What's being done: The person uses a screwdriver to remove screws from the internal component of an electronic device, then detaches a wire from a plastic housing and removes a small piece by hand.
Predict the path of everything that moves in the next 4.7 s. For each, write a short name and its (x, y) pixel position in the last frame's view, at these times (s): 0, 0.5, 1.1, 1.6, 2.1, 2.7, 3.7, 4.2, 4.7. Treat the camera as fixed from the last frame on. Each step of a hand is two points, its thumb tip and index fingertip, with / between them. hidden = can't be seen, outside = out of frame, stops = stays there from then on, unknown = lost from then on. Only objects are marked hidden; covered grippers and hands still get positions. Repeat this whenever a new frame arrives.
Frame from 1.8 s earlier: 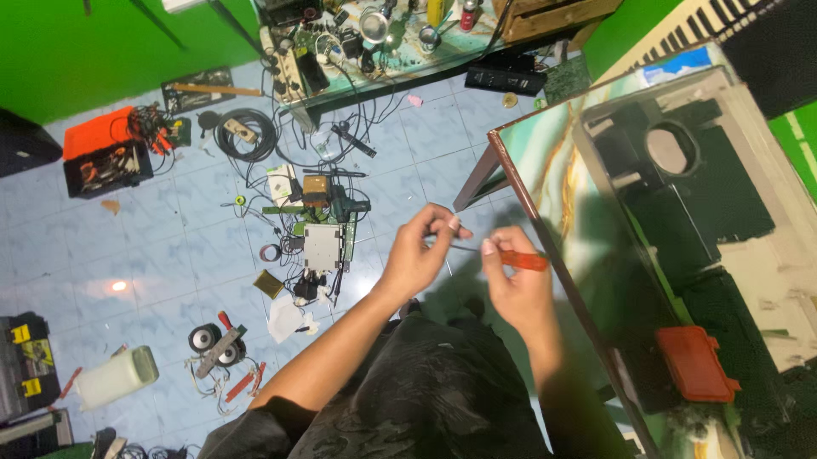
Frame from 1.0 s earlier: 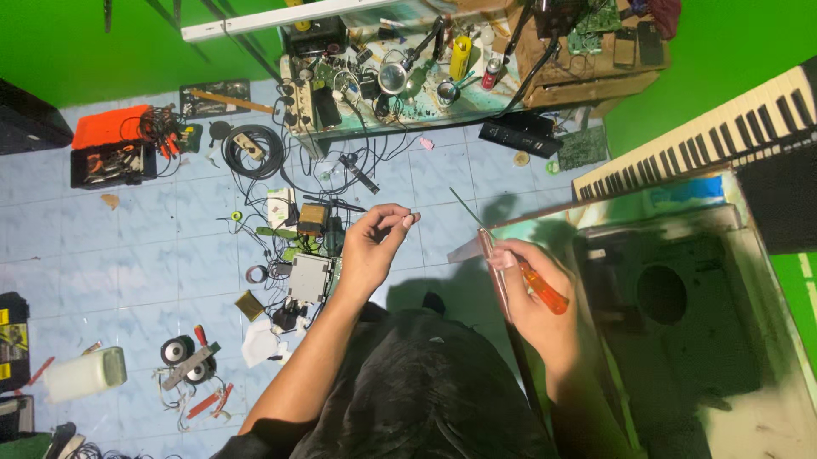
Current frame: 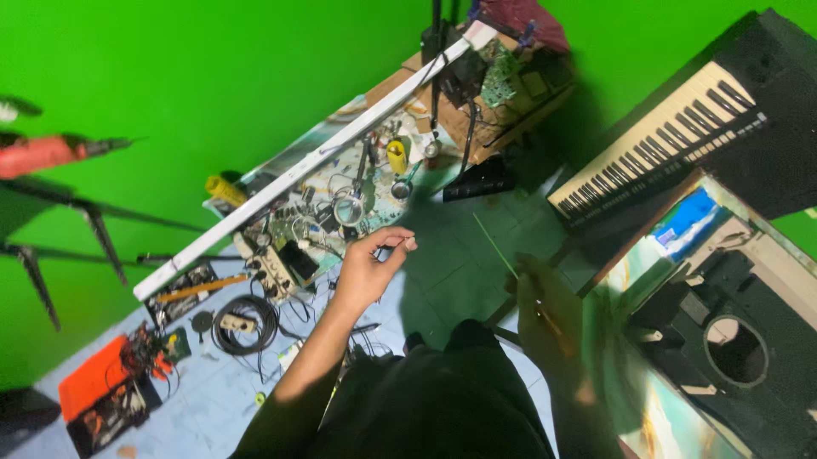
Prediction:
orange-handled screwdriver: (526, 288) (586, 223) (641, 172) (707, 184) (729, 308) (778, 335) (742, 343) (734, 349) (782, 354)
left hand: (405, 246)/(408, 234) (480, 170)/(478, 162) (549, 130)/(548, 125) (649, 149)/(656, 149) (703, 249)/(708, 251) (752, 299)/(763, 309) (726, 303)/(737, 311) (713, 299)/(724, 301) (738, 309)/(738, 312)
right hand: (519, 282)/(518, 271) (571, 203)/(576, 194) (631, 150)/(636, 141) (715, 163)/(719, 162) (753, 289)/(758, 296) (798, 319)/(793, 328) (715, 312)/(714, 313) (691, 309)/(689, 307) (654, 313)/(659, 320)

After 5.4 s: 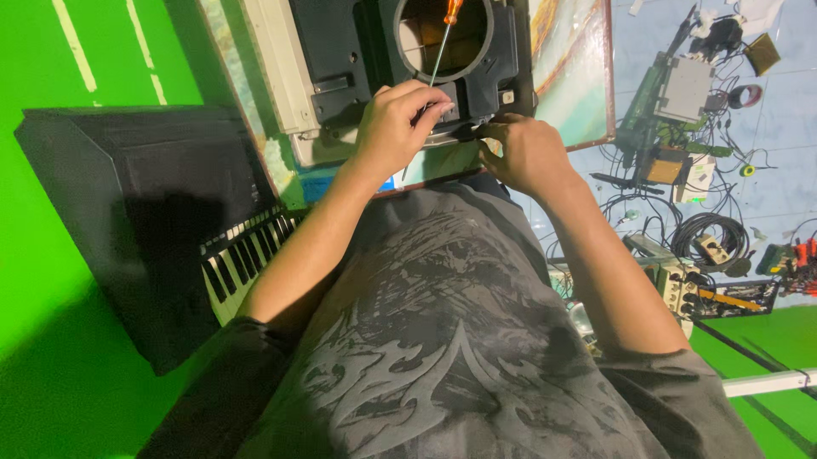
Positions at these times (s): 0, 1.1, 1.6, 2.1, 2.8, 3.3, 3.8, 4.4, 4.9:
orange-handled screwdriver: (444, 41) (434, 65) (435, 64) (433, 64) (435, 63) (432, 64) (433, 67) (439, 66) (590, 111)
left hand: (447, 108)/(445, 102) (442, 116)/(440, 110) (442, 117)/(440, 111) (440, 117)/(439, 111) (442, 119)/(442, 111) (442, 116)/(440, 110) (444, 117)/(441, 112) (437, 118)/(448, 104) (488, 146)/(491, 133)
right hand: (480, 148)/(480, 130) (452, 144)/(485, 120) (484, 153)/(511, 125) (462, 150)/(479, 135) (493, 144)/(495, 125) (481, 143)/(486, 129) (474, 153)/(495, 140) (500, 135)/(516, 112) (543, 88)/(534, 99)

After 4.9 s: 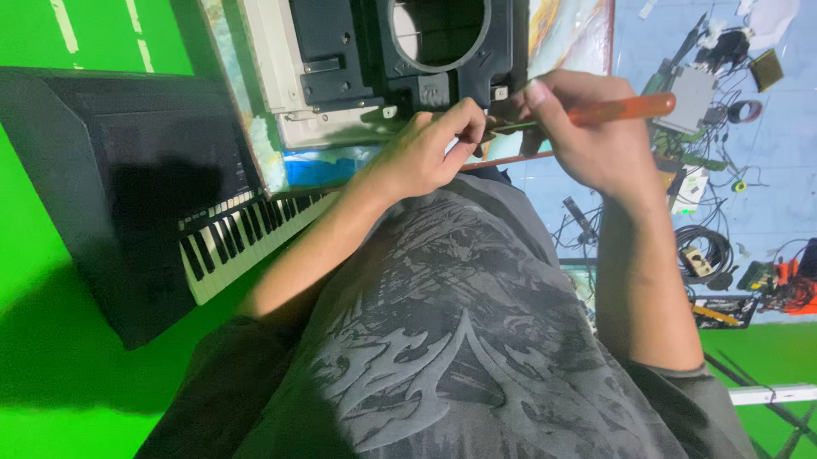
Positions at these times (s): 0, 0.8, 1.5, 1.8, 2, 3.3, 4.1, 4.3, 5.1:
orange-handled screwdriver: (574, 116) (611, 150) (554, 152) (551, 144) (548, 143) (559, 137) (573, 125) (576, 125) (600, 110)
left hand: (472, 142)/(476, 130) (468, 156)/(464, 120) (452, 135)/(468, 122) (453, 132)/(465, 121) (452, 134)/(470, 118) (458, 136)/(478, 113) (461, 126)/(473, 110) (454, 132)/(476, 118) (449, 142)/(472, 111)
right hand: (529, 88)/(520, 98) (592, 150)/(593, 147) (544, 160)/(544, 148) (542, 155)/(542, 143) (538, 155)/(538, 140) (550, 140)/(549, 134) (559, 121)/(556, 121) (561, 118)/(556, 121) (595, 96)/(578, 106)

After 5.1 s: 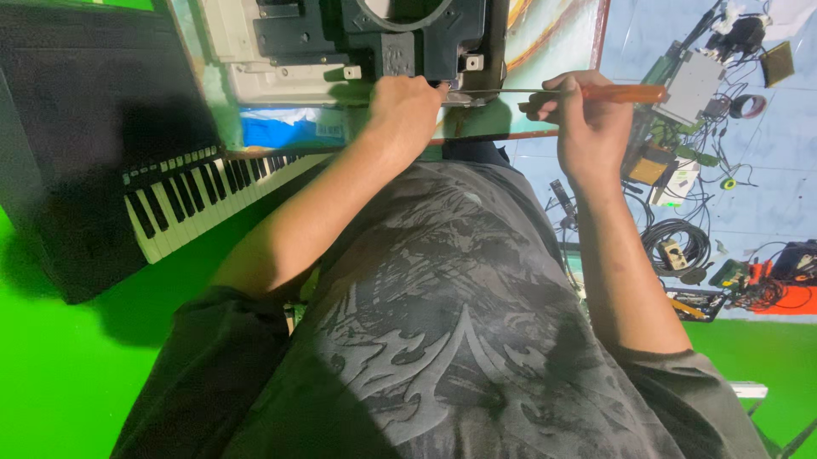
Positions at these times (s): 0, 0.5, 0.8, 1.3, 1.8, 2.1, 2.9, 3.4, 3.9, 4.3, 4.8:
orange-handled screwdriver: (572, 93) (569, 101) (564, 101) (565, 103) (563, 104) (558, 106) (548, 112) (555, 109) (556, 103) stops
left hand: (415, 113)/(443, 81) (423, 109)/(441, 82) (419, 121)/(443, 83) (424, 116)/(443, 93) (430, 113)/(438, 95) (425, 114)/(430, 106) (428, 112)/(425, 110) (426, 111)/(439, 96) (439, 122)/(452, 89) (452, 106)/(453, 103) (454, 121)/(448, 113)
right hand: (567, 77)/(551, 87) (569, 85)/(552, 91) (561, 89)/(546, 93) (563, 89)/(548, 93) (560, 90)/(547, 93) (553, 95)/(541, 96) (542, 102)/(532, 104) (551, 98)/(540, 99) (549, 91)/(538, 94) (545, 94)/(538, 92) (554, 91)/(544, 94)

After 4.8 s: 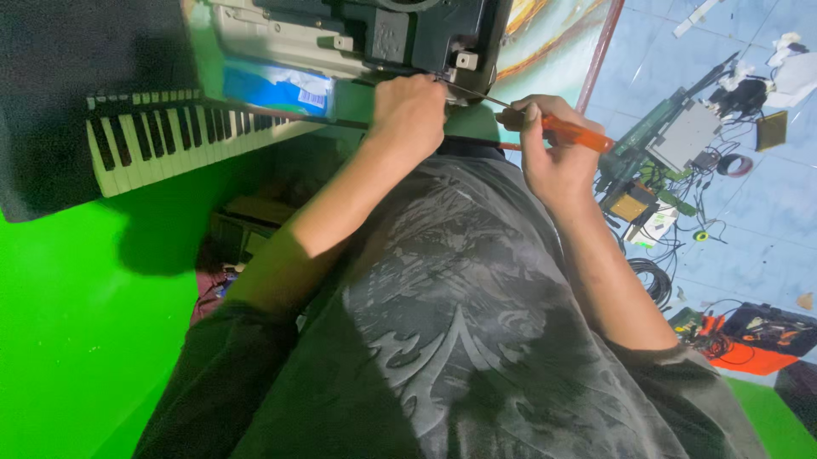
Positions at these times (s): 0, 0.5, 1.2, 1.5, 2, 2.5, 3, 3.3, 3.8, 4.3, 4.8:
left hand: (436, 116)/(432, 107) (404, 106)/(414, 82) (407, 102)/(422, 82) (412, 105)/(427, 86) (424, 104)/(428, 90) (426, 108)/(421, 108) (423, 104)/(429, 103) (426, 107)/(429, 107) (419, 106)/(424, 81) (430, 104)/(431, 89) (421, 119)/(436, 89)
right hand: (530, 105)/(521, 106) (534, 105)/(525, 106) (529, 106)/(521, 107) (533, 109)/(524, 110) (533, 117)/(522, 114) (539, 113)/(527, 110) (540, 115)/(527, 113) stops

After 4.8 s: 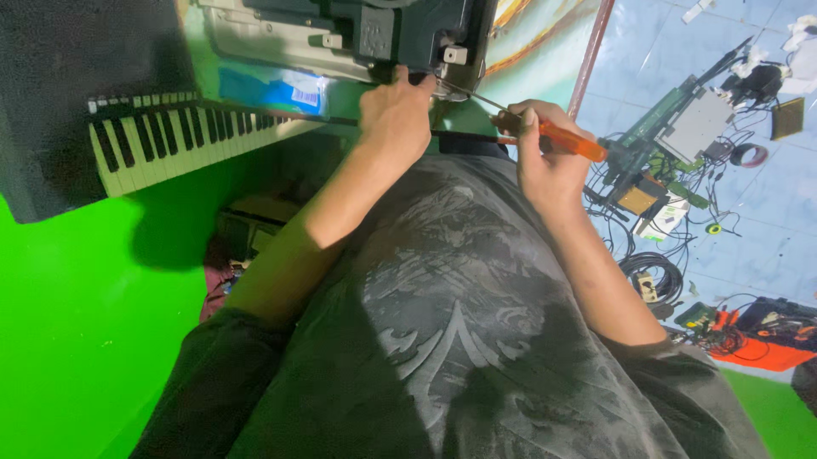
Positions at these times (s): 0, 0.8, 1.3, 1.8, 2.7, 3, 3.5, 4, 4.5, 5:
orange-handled screwdriver: (531, 122) (532, 97) (535, 86) (544, 86) (532, 111) (526, 114) (519, 122) (525, 114) (521, 127) (513, 129)
left hand: (411, 114)/(426, 84) (411, 92)/(431, 68) (416, 89)/(409, 94) (417, 87)/(408, 97) (407, 97)/(413, 87) (408, 95)/(414, 87) (409, 92)/(415, 82) (402, 101)/(424, 80) (400, 100)/(421, 74) (403, 94)/(425, 70)
right hand: (527, 113)/(515, 109) (524, 86)/(516, 92) (529, 73)/(517, 85) (544, 73)/(528, 79) (528, 98)/(518, 98) (522, 102)/(511, 100) (513, 107)/(504, 110) (522, 102)/(511, 102) (516, 115)/(506, 114) (508, 114)/(501, 111)

